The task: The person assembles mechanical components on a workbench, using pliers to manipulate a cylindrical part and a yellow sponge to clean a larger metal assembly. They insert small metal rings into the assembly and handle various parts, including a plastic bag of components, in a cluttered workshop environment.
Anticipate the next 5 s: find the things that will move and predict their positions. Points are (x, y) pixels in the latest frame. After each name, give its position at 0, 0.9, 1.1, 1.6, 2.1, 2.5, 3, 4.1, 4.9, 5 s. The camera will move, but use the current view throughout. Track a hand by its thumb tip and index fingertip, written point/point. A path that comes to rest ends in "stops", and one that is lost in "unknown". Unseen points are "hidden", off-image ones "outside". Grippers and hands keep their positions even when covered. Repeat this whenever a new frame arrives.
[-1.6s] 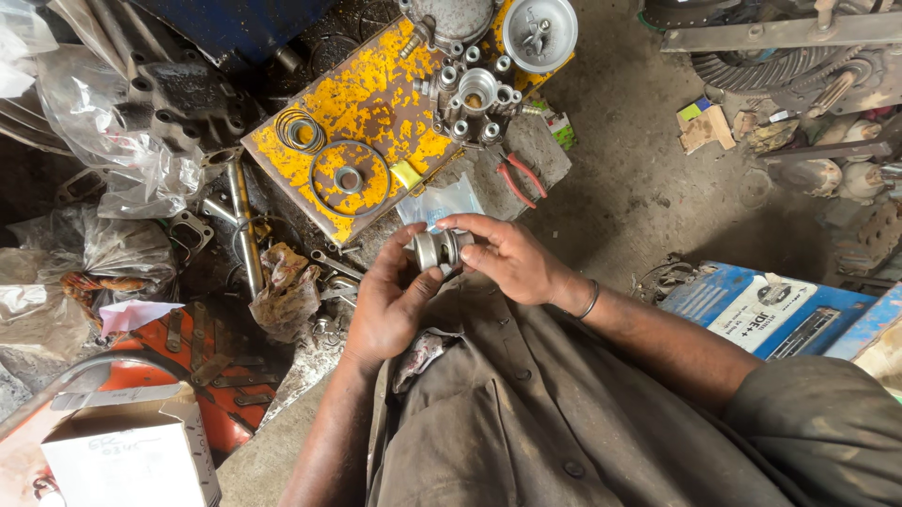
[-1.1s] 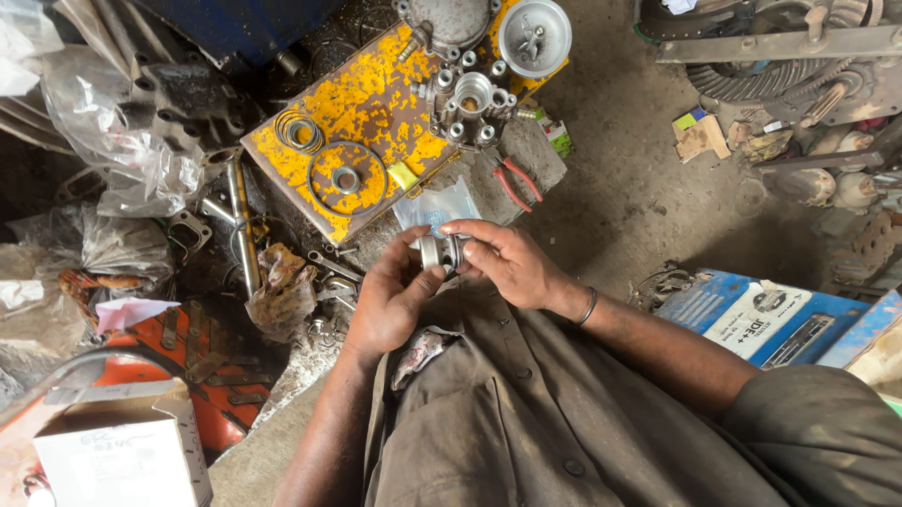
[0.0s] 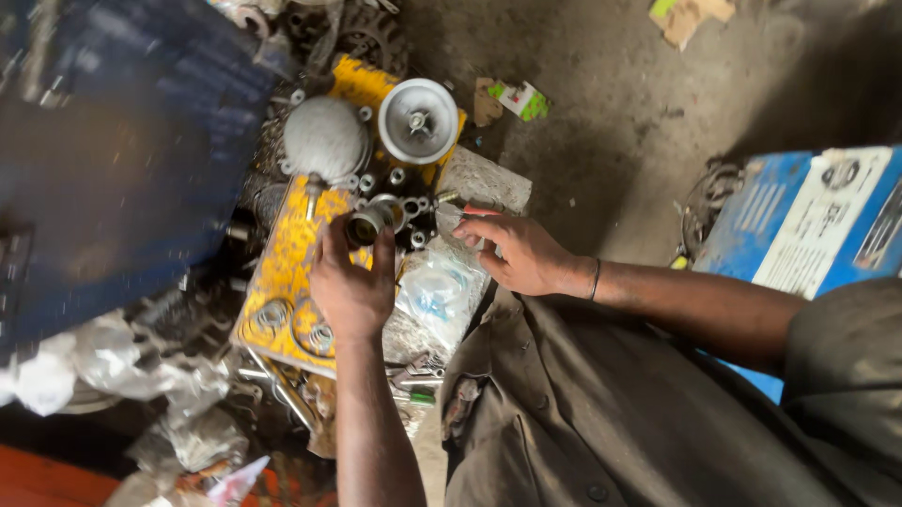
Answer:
cylindrical metal piston: (372, 221) (387, 232) (386, 234) (398, 229) (468, 302) (483, 338) (474, 335) (477, 349) (468, 303) (460, 285)
multi-port metal valve housing: (395, 208) (394, 224) (393, 227) (401, 223) (461, 277) (469, 319) (461, 315) (469, 332) (463, 298) (456, 280)
left hand: (390, 231)/(354, 215) (410, 234)/(362, 217) (415, 243)/(358, 218) (362, 233)/(344, 226) (457, 326)/(390, 298) (485, 352)/(424, 323) (477, 334)/(417, 330) (478, 351)/(433, 345) (443, 318)/(404, 310) (434, 295)/(393, 292)
right hand: (485, 253)/(462, 234) (461, 214)/(457, 179) (449, 222)/(446, 182) (429, 238)/(444, 189) (486, 303)/(475, 224) (498, 339)/(474, 267) (484, 322)/(463, 261) (474, 304)/(432, 255) (485, 242)/(466, 211) (482, 227)/(466, 197)

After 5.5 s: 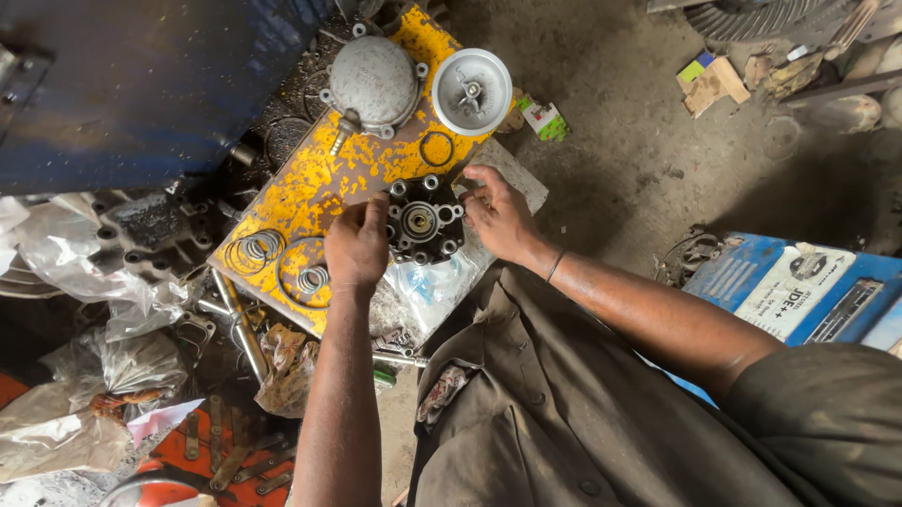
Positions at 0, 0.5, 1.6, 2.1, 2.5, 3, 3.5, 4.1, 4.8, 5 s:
cylindrical metal piston: (419, 220) (405, 228) (414, 240) (412, 242) (419, 242) (424, 224) (494, 226) (429, 196) (360, 186) (364, 188)
multi-port metal valve housing: (420, 220) (414, 225) (419, 238) (418, 241) (423, 238) (427, 222) (483, 229) (410, 200) (355, 184) (359, 186)
domed metal cover: (374, 82) (374, 82) (374, 82) (374, 82) (374, 82) (374, 82) (377, 97) (327, 175) hidden hidden
left hand: (381, 195)/(378, 213) (392, 193)/(364, 194) (399, 216)/(385, 200) (400, 217)/(387, 200) (406, 209)/(395, 193) (411, 184)/(398, 169) (367, 154)/(328, 105) (329, 225)/(337, 230) (400, 240)/(417, 227) (424, 249)/(430, 234)
right hand: (472, 202)/(466, 173) (467, 231)/(461, 194) (478, 281)/(469, 235) (467, 265)/(471, 233) (450, 252)/(455, 224) (443, 239)/(449, 214) (522, 228)/(504, 210) (455, 196)/(433, 168) (390, 165)/(400, 155) (386, 165)/(387, 122)

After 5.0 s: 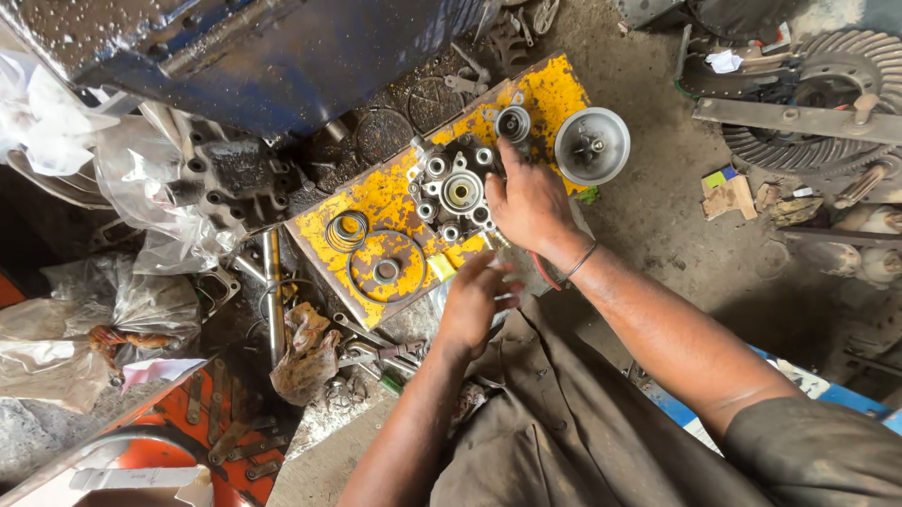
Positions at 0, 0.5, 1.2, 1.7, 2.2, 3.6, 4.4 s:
small black O-ring: (556, 179) (556, 179) (556, 179) (556, 179) (556, 179) (431, 308) (437, 302)
small yellow sponge: (441, 266) (441, 266) (441, 266) (441, 266) (441, 266) (441, 249) (456, 291)
left hand: (497, 266)/(499, 253) (466, 251)/(397, 200) (490, 247)/(419, 203) (440, 317)/(419, 292) (457, 323)/(445, 314) (422, 317)/(427, 311) (435, 306)/(434, 299)
right hand: (492, 178)/(504, 137) (503, 188)/(512, 151) (501, 164)/(508, 121) (552, 251)/(554, 232) (560, 239)/(570, 230) (443, 259)/(450, 232) (459, 289)/(454, 285)

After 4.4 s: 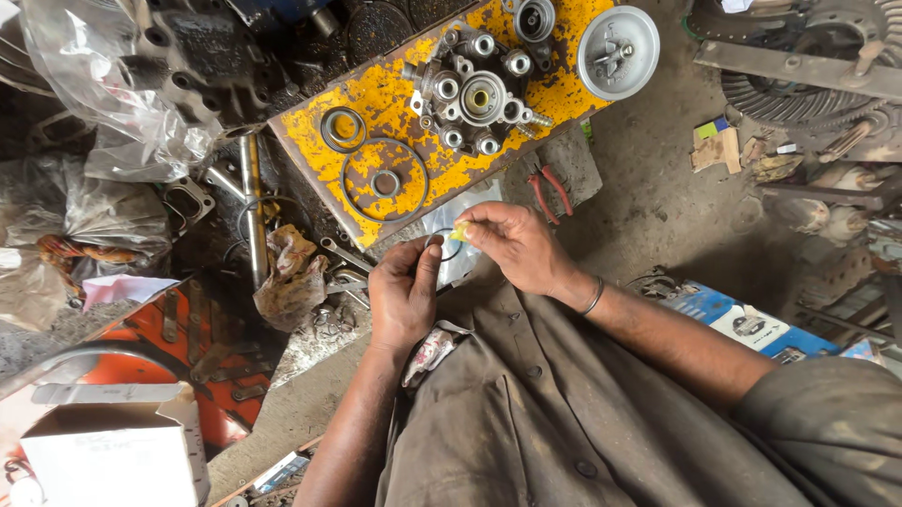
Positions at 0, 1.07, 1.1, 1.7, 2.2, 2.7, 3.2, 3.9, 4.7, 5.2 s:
small black O-ring: (444, 244) (446, 247) (446, 247) (435, 260) (452, 251) (449, 259) (454, 260) (455, 242) stops
small yellow sponge: (461, 232) (474, 238) (475, 237) (559, 131) (555, 116) stops
left hand: (436, 249)/(434, 240) (442, 260)/(449, 232) (442, 261)/(449, 233) (437, 253)/(437, 228) (446, 247)/(445, 226) (442, 251)/(444, 234) (454, 255)/(451, 240) (453, 236)/(453, 236) (455, 233)/(454, 227) (461, 242)/(454, 228)
right hand: (466, 231)/(458, 225) (468, 239)/(471, 232) (470, 239)/(472, 233) (562, 131)/(560, 127) (539, 177)/(535, 170) (458, 240)/(461, 238) (462, 249)/(475, 252) (472, 235)/(478, 236) stops

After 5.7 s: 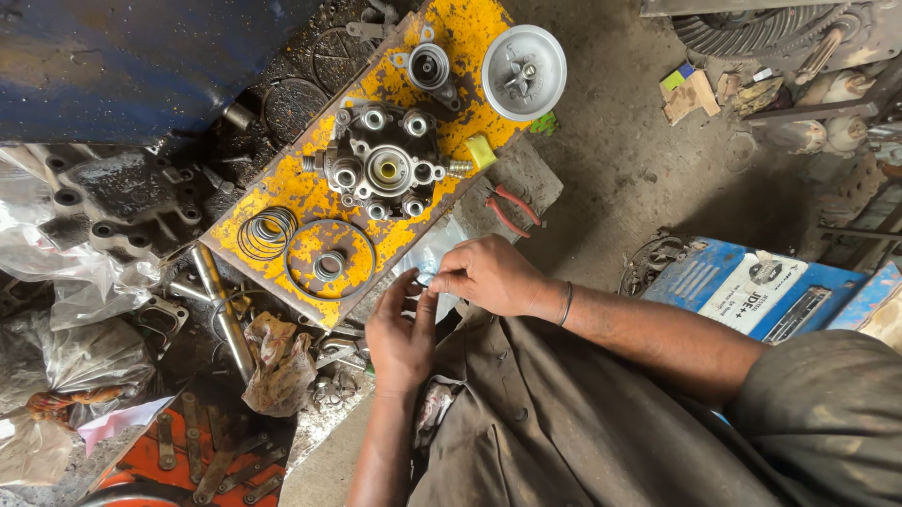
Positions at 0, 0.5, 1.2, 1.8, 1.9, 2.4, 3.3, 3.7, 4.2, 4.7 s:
small black O-ring: (423, 284) (431, 276) (425, 273) (443, 265) (462, 236) (382, 157) (379, 172) (380, 168) (377, 172) (375, 175)
left hand: (429, 292)/(417, 279) (426, 283)/(427, 277) (412, 282)/(414, 281) (431, 282)/(429, 279) (430, 273)/(423, 264) (378, 174)/(316, 137) (366, 170)/(323, 147) (393, 185)/(321, 147) (370, 171)/(331, 152) (393, 201)/(327, 158)
right hand: (434, 286)/(445, 279) (434, 272)/(450, 268) (434, 269)/(439, 266) (448, 254)/(441, 253) (468, 228)/(461, 215) (400, 146)/(399, 133) (388, 145)/(392, 138) (400, 146)/(395, 136) (372, 148)/(391, 140) (425, 182)/(405, 165)

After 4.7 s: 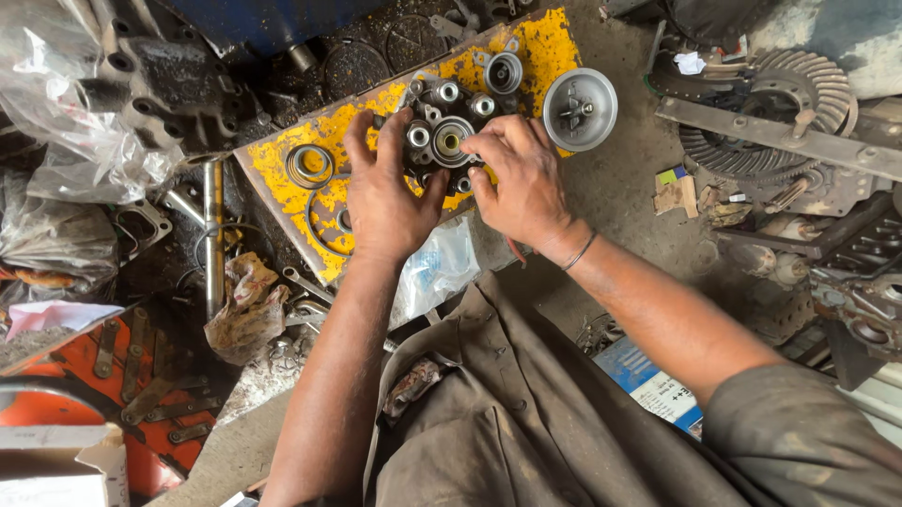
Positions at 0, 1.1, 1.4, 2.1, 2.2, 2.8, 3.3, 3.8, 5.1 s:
clear plastic bag of parts: (435, 270) (435, 270) (435, 270) (435, 270) (435, 270) (435, 266) (431, 276) (425, 299) (402, 305)
left hand: (442, 175)/(404, 112) (438, 175)/(402, 107) (442, 175)/(404, 107) (424, 284)/(412, 270) (424, 294)/(410, 283) (418, 305)/(402, 279) (385, 276)/(413, 266) (394, 281)/(418, 270) (366, 291)/(381, 279)
right hand: (480, 169)/(471, 146) (468, 180)/(464, 134) (463, 200)/(452, 166) (509, 256)/(510, 251) (490, 257)/(491, 256) (450, 300)/(447, 254) (459, 295)/(435, 272) (460, 312)/(436, 296) (426, 301)/(426, 289)

